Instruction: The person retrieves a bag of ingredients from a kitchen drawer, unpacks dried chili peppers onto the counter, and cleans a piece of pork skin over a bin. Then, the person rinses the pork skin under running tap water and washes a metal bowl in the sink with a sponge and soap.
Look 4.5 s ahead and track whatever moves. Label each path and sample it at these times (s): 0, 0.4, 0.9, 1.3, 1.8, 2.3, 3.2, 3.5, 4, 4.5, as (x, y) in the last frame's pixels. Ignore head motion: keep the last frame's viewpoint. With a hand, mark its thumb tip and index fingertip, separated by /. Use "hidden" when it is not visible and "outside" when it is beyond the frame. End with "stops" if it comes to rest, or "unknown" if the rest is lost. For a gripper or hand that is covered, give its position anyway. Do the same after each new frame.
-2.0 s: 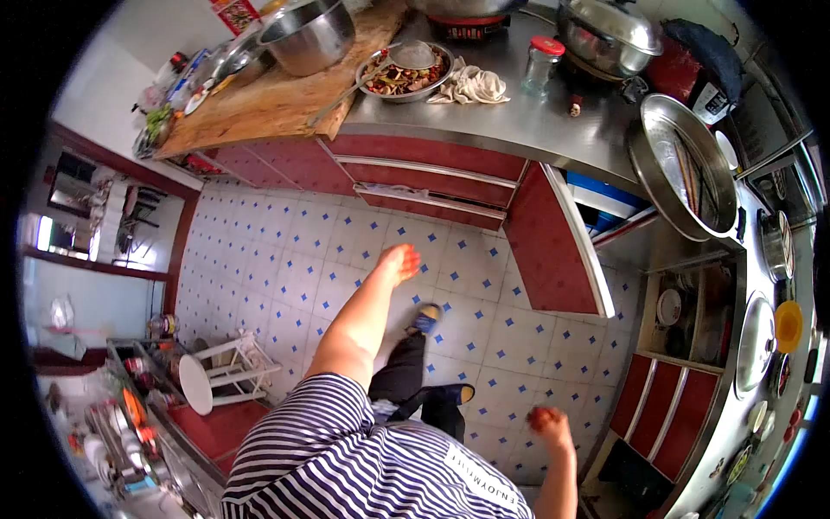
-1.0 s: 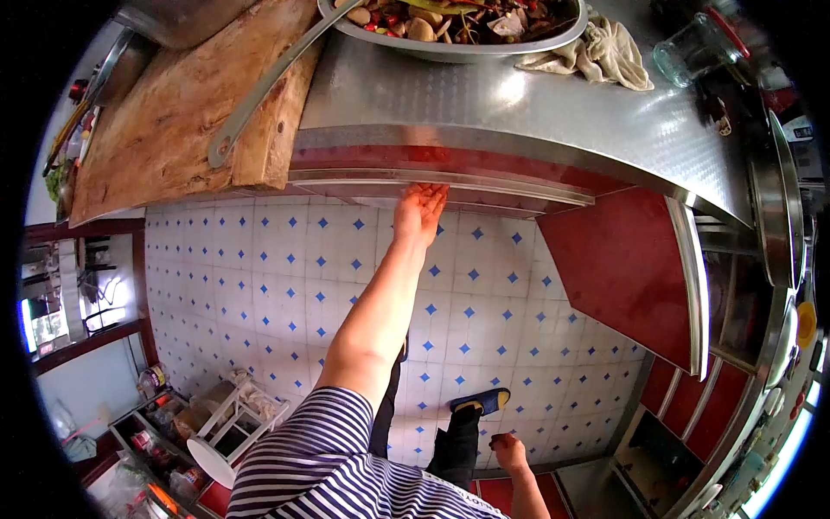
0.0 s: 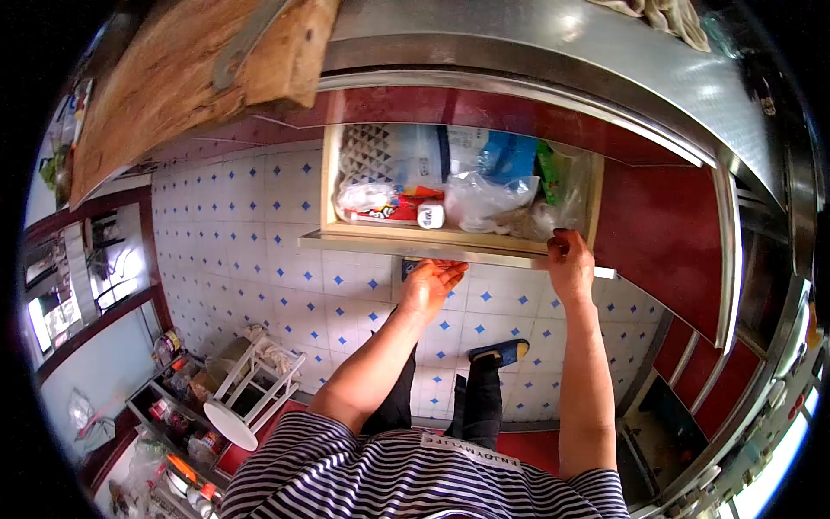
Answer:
red drawer with packets and a small white bottle: (456, 214) (463, 189) (476, 119) stops
red drawer full of plastic bags: (472, 150) (472, 150) (472, 150) (474, 143) (475, 154) (475, 191) (481, 194) (485, 193) (490, 172) (568, 208)
clear bag of dried red chilies: hidden hidden hidden hidden hidden (503, 180) (490, 196) (529, 197) (539, 282) (585, 369)
left hand: (438, 264)/(445, 263) (441, 224)/(449, 225) (455, 127)/(460, 120) (448, 141)/(450, 142) (439, 155)/(443, 158) (434, 217)/(437, 219) (437, 227)/(438, 227) (435, 223)/(435, 226) (434, 168)/(443, 171) (578, 334)/(567, 340)
right hand: (555, 245)/(559, 237) (544, 282)/(544, 272) (512, 303)/(510, 296) (508, 297)/(505, 292) (508, 307)/(504, 302) (523, 273)/(520, 268) (481, 210)/(496, 190) (532, 208)/(546, 198) (549, 300)/(550, 296) (591, 394)/(601, 389)

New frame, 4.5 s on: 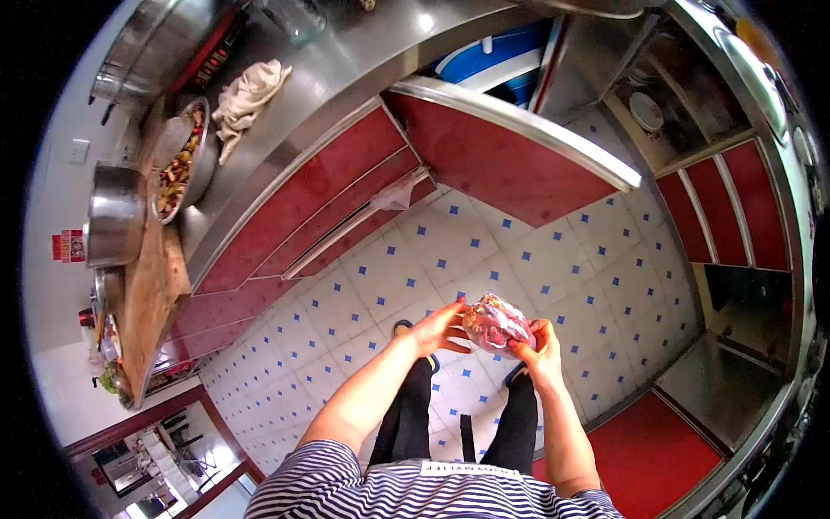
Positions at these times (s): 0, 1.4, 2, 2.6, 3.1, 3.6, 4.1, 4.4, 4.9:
red drawer full of plastic bags: (357, 226) (370, 228) (375, 237) (375, 237) (372, 234) (408, 230) (408, 230) (408, 230) hidden
clear bag of dried red chilies: (495, 323) (451, 336) (454, 341) (452, 340) (461, 338) (612, 372) hidden hidden hidden
crumpled translucent pinkish plastic bag: (394, 195) (404, 204) (392, 223) (401, 224) (400, 200) hidden hidden hidden hidden
left hand: (461, 299)/(477, 311) (383, 224)/(371, 210) (383, 240)/(379, 235) (386, 238)/(376, 234) (371, 258)/(367, 251) (609, 342)/(613, 336) unknown
right hand: (514, 343)/(529, 330) (462, 348)/(473, 339) (464, 352)/(476, 345) (462, 351)/(474, 345) (472, 351)/(485, 344) (609, 409)/(640, 396) unknown

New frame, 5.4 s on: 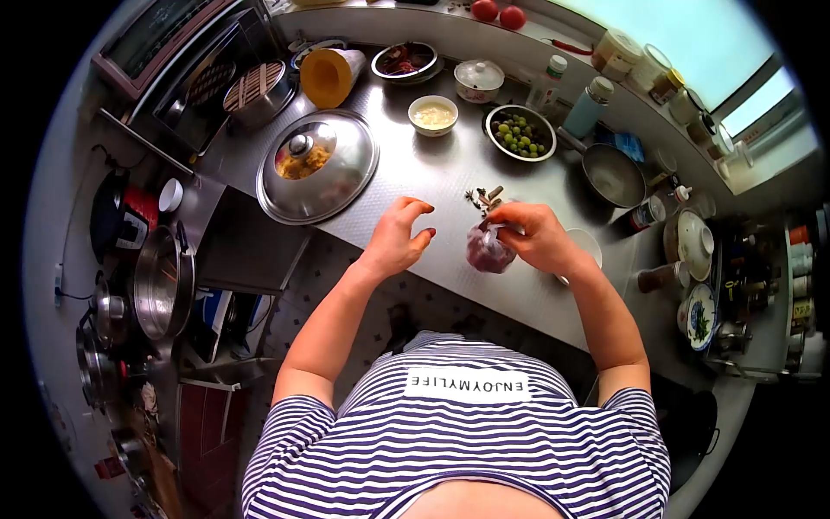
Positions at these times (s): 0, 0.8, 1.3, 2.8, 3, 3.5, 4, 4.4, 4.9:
clear bag of dried red chilies: (490, 248) (447, 218) (436, 215) (441, 223) (431, 232) (424, 235) (427, 233) (431, 231) (438, 232)
handful of dried red chilies: hidden hidden hidden hidden hidden hidden hidden (447, 228) (490, 180)
left hand: (429, 230)/(430, 209) (447, 214)/(445, 189) (428, 219)/(435, 184) (420, 220)/(429, 209) (412, 225)/(423, 211) (407, 225)/(415, 209) (409, 222)/(415, 207) (411, 220)/(418, 204) (411, 228)/(418, 215)
right hand: (499, 236)/(488, 224) (453, 191)/(452, 187) (446, 190)/(449, 194) (494, 224)/(497, 200) (450, 245)/(444, 230) (433, 247)/(442, 221) (435, 240)/(436, 221) (456, 230)/(455, 218) (500, 177)/(500, 170)

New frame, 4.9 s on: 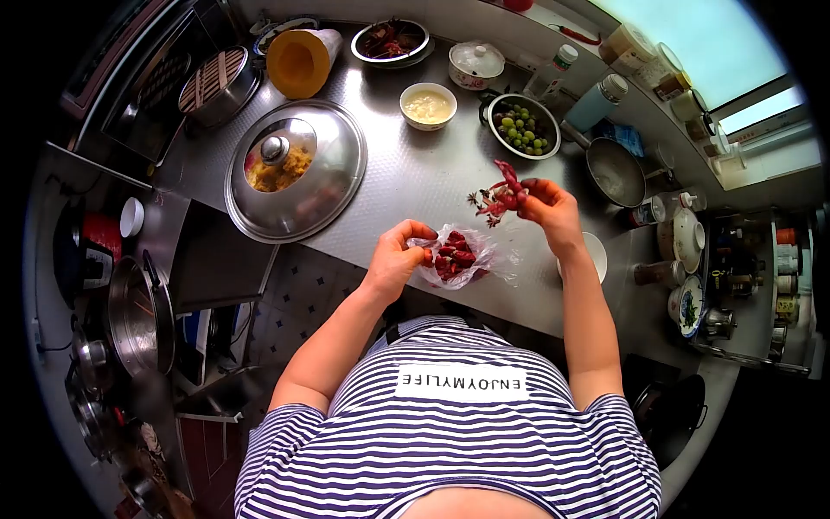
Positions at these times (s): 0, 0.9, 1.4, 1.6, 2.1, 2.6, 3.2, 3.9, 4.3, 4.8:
clear bag of dried red chilies: (456, 257) (458, 259) (454, 260) (452, 259) (448, 259) (454, 252) (455, 257) (440, 291) (449, 311) (449, 254)
handful of dried red chilies: (506, 191) (486, 202) stops
left hand: (425, 254)/(433, 238) (429, 272)/(439, 257) (422, 272)/(428, 249) (416, 270)/(418, 244) (419, 268)/(415, 270) (425, 262)/(426, 256) (431, 261)/(438, 244) (467, 251)/(471, 243) (451, 257)/(478, 267) (457, 260)/(432, 223)
right hand: (524, 194)/(520, 183) (516, 188)/(517, 173) (522, 179)/(517, 175) (526, 175)/(521, 172) (523, 179)/(520, 170) (539, 243)/(535, 236) (469, 269)/(476, 220) (450, 274)/(449, 254) (471, 297)/(467, 287) (475, 236)/(474, 235)

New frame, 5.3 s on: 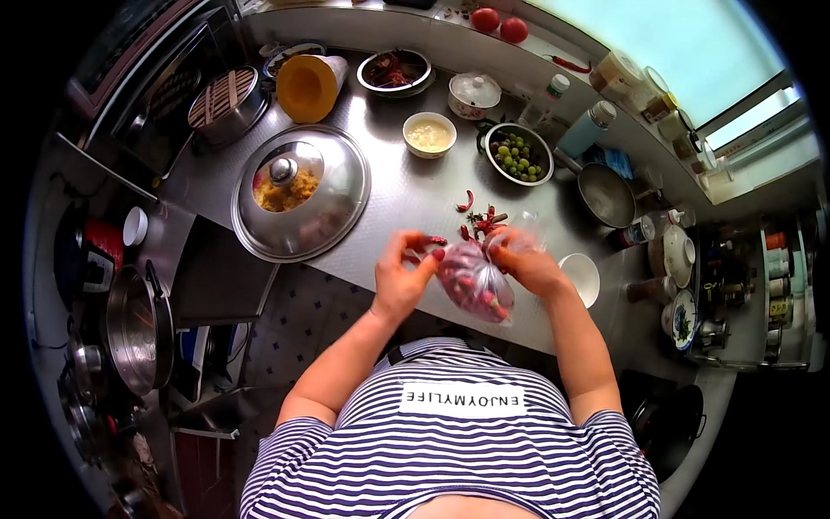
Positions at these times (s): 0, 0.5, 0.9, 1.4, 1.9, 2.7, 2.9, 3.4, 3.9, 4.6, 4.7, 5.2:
clear bag of dried red chilies: (476, 279) (460, 275) (453, 318) (462, 322) (461, 319) (451, 320) (438, 327) (412, 360) (419, 445) (335, 509) (322, 514) outside
left hand: (439, 259)/(427, 238) (459, 299)/(453, 270) (452, 304)/(463, 295) (462, 315)/(461, 310) (451, 302)/(461, 291) (445, 290)/(453, 285) (437, 300)/(440, 291) (409, 333)/(410, 323) (412, 424)/(411, 420) (318, 492)/(317, 489) (304, 497)/(303, 494) (268, 517)/(266, 511)
right hand: (491, 245)/(488, 246) (465, 258)/(464, 254) (462, 273)/(458, 274) (464, 280)/(462, 282) (468, 293)/(465, 287) (468, 297)/(462, 283) (445, 301)/(446, 286) (417, 334)/(420, 322) (418, 431)/(415, 415) (322, 503)/(309, 498) (309, 509)/(298, 504) outside/(264, 518)

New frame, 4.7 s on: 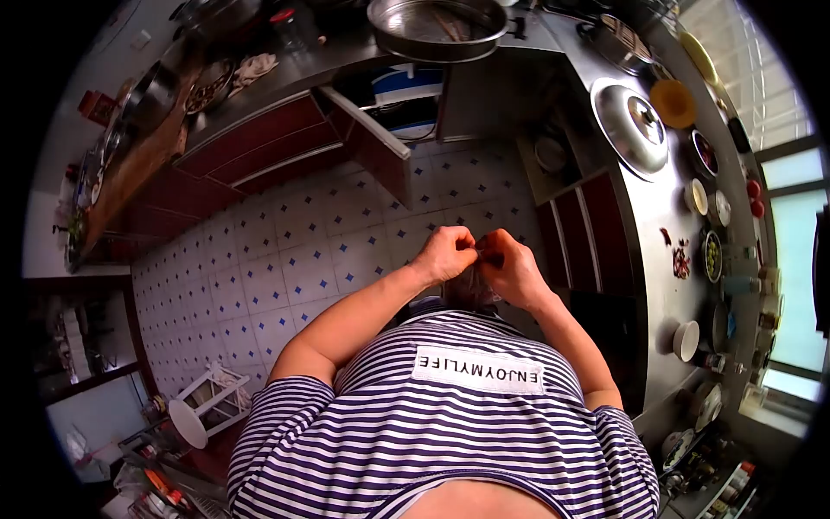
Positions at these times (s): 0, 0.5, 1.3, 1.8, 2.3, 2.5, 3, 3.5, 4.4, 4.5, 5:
clear bag of dried red chilies: (469, 285) (378, 251) (344, 186) (277, 176) (218, 185) (218, 190) (245, 211) (254, 222) (297, 174) (297, 173) hidden
left hand: (471, 252)/(475, 250) (378, 227)/(383, 220) (327, 160)/(328, 154) (265, 161)/(264, 152) (216, 176)/(216, 167) (217, 178)/(217, 171) (245, 200)/(248, 201) (248, 222)/(247, 224) (295, 187)/(298, 183) (295, 187)/(297, 182) (263, 233)/(267, 230)
right hand: (486, 263)/(485, 247) (388, 228)/(382, 220) (346, 157)/(342, 158) (278, 154)/(283, 151) (223, 166)/(226, 164) (228, 165)/(228, 162) (251, 187)/(253, 185) (291, 156)/(293, 156) (297, 197)/(299, 199) (299, 194)/(299, 196) (299, 207)/(302, 208)

